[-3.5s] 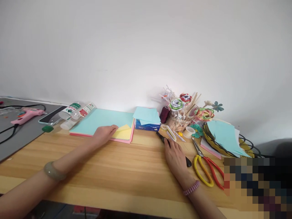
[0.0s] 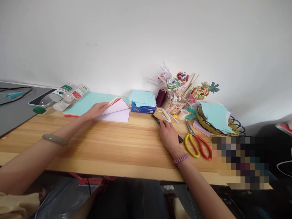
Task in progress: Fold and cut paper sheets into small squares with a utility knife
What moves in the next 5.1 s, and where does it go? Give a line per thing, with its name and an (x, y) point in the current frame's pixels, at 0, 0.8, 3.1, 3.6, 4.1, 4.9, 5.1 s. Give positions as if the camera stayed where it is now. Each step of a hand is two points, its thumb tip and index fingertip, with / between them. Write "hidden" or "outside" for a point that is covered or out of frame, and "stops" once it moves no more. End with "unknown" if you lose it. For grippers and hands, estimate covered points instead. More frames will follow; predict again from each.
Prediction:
large light blue paper sheet: (95, 103) (95, 104) hidden (111, 151) (119, 152) (116, 151) (116, 150)
stack of small light blue paper squares: (142, 97) (142, 97) (150, 102) (144, 100) stops
right hand: (157, 128)/(159, 122) (157, 128)/(157, 121) (157, 112)/(159, 111) (154, 133)/(147, 136) (152, 149)/(150, 140) (150, 146)/(145, 142) (150, 146)/(145, 141)

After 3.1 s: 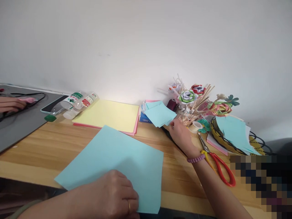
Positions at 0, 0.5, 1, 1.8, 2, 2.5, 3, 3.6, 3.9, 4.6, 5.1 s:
large light blue paper sheet: hidden (121, 172) (127, 171) (123, 168) (124, 167) (126, 165) (130, 168) (131, 167) (132, 168) (131, 166) (130, 165)
stack of small light blue paper squares: (159, 113) (153, 111) stops
right hand: (168, 125)/(169, 123) (166, 152)/(158, 154) (164, 170)/(161, 157) (161, 165)/(154, 159) (161, 165)/(154, 158) (158, 170)/(157, 157) (145, 206)/(149, 171) (154, 188)/(149, 172) (157, 185)/(149, 173) (156, 186)/(149, 172) (166, 216)/(168, 173)

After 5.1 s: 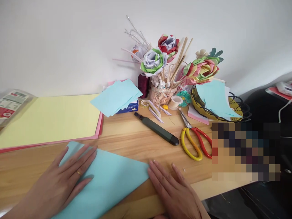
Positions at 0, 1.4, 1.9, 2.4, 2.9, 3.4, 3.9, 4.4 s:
large light blue paper sheet: (94, 182) (95, 183) (95, 184) (90, 185) (90, 186) stops
right hand: outside/(147, 170) outside/(142, 181) outside/(145, 179) (152, 185)/(150, 164) (153, 169)/(147, 160) (153, 164)/(150, 161) (155, 165)/(155, 166) (159, 164)/(160, 169)

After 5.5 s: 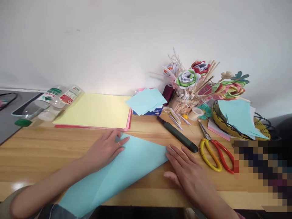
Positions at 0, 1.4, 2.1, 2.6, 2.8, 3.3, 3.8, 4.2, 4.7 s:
large light blue paper sheet: (114, 170) (117, 166) (120, 167) (120, 166) (120, 170) (121, 168) (122, 166) (122, 167) (119, 167)
left hand: (123, 146)/(128, 139) (122, 143)/(128, 138) (124, 154)/(130, 137) (125, 154)/(131, 136) (129, 154)/(131, 138) (131, 153)/(138, 143) stops
right hand: (163, 171)/(162, 153) outside/(112, 173) outside/(140, 170) (174, 198)/(173, 163) (175, 176)/(174, 149) (139, 202)/(137, 162) outside (162, 194)/(155, 160) (176, 146)/(175, 138)

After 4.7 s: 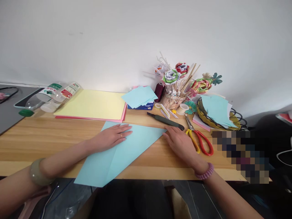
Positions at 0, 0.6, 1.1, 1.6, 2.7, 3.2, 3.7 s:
large light blue paper sheet: (115, 150) (133, 131) (145, 129) (142, 132) (130, 140) (127, 142) (126, 144)
left hand: (125, 138)/(132, 133) (130, 158)/(140, 150) (141, 167)/(146, 153) (141, 178)/(139, 156) (97, 183)/(108, 168) unknown
right hand: (164, 134)/(165, 128) (174, 130)/(176, 133) (157, 158)/(155, 141) (140, 180)/(147, 149) (145, 189)/(151, 156) (178, 175)/(180, 156) (142, 144)/(146, 130)

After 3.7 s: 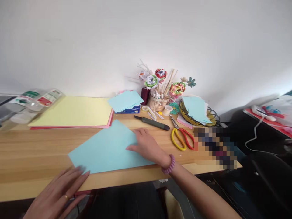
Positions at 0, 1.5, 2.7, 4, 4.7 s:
large light blue paper sheet: (112, 149) (114, 154) (119, 161) (120, 144) (121, 145)
left hand: (79, 192)/(86, 175) (62, 192)/(65, 172) (80, 172)/(93, 164) (91, 157)/(86, 155) (89, 158)/(90, 159)
right hand: (128, 148)/(132, 133) (124, 145)/(131, 145) (145, 190)/(137, 153) (136, 149)/(141, 133) (139, 149)/(139, 141)

